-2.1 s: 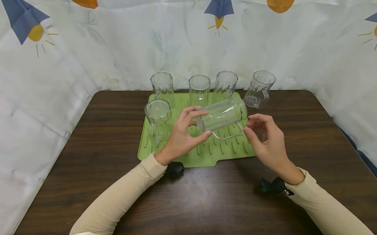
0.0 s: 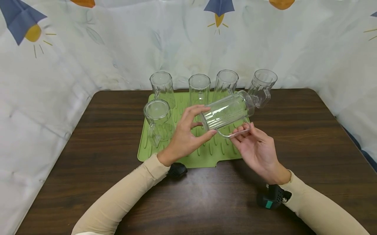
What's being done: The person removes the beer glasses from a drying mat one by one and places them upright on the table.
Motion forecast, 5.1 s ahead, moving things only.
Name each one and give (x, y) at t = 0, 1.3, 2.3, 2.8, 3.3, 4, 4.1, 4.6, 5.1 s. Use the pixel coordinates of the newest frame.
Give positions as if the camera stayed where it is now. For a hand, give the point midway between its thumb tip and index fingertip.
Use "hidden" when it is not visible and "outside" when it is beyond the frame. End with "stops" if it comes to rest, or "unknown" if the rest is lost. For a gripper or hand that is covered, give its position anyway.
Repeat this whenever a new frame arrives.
clear glass beer mug: (227, 111) (236, 106) (246, 106) (254, 107) (264, 108) (278, 110) (281, 110) (289, 105) (293, 100)
left hand: (208, 121) (182, 105) (146, 105) (133, 113) (133, 124) (138, 134) (139, 137) (142, 143) unknown
right hand: (246, 126) (258, 123) (262, 120) (268, 121) (274, 125) (286, 127) (287, 127) (295, 121) (293, 114)

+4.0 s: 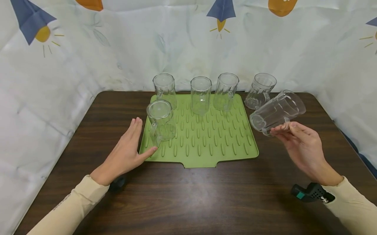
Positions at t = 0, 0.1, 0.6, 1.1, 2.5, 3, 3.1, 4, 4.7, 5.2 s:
clear glass beer mug: (277, 112) (280, 112) (288, 108) (291, 103) (282, 94) (279, 93) stops
left hand: (141, 134) (142, 136) (145, 142) unknown
right hand: (284, 128) (286, 128) (293, 123) (292, 116) (280, 100) (279, 99) (279, 99) (280, 96) (290, 84) (264, 88)

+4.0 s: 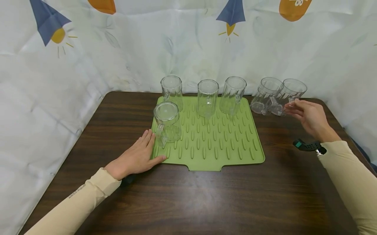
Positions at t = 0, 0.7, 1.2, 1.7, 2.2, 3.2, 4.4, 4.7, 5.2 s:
right hand: (289, 101) (299, 89) (272, 93) (234, 105) (205, 117) (172, 133) (156, 137) (152, 138) (154, 136)

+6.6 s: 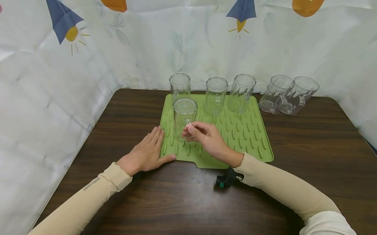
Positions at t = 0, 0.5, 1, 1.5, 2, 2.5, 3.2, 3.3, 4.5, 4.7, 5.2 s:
clear glass beer mug: (186, 118) (186, 118) (191, 115) (194, 115) (197, 116) (202, 118) (215, 119) (216, 120) (223, 121) stops
right hand: (179, 130) (183, 130) (189, 127) (193, 127) (199, 128) (208, 133) (219, 138) (220, 138) (218, 145) stops

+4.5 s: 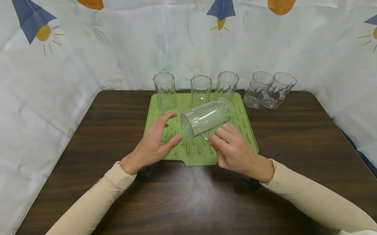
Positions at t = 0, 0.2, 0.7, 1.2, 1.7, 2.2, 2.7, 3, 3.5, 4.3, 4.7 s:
clear glass beer mug: (207, 118) (208, 119) (209, 119) (210, 119) (209, 119) (208, 118) (205, 113) (204, 110) (203, 107) stops
left hand: (173, 125) (178, 124) (188, 127) (189, 124) (190, 124) (187, 123) (185, 118) (183, 116) (182, 113) (184, 114) (186, 115)
right hand: (203, 142) (203, 143) (204, 143) (205, 142) (203, 143) (201, 140) (216, 126) (223, 122) (224, 122) (218, 123) (220, 121)

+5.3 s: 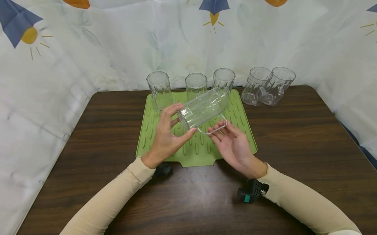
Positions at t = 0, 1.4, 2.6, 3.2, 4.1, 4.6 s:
clear glass beer mug: (204, 108) (207, 110) (224, 99) (244, 91) (276, 80) (293, 79)
left hand: (183, 117) (188, 120) (164, 120) (155, 126) (147, 136) (146, 141)
right hand: (219, 122) (228, 122) (250, 112) (266, 106) (295, 97) (312, 97)

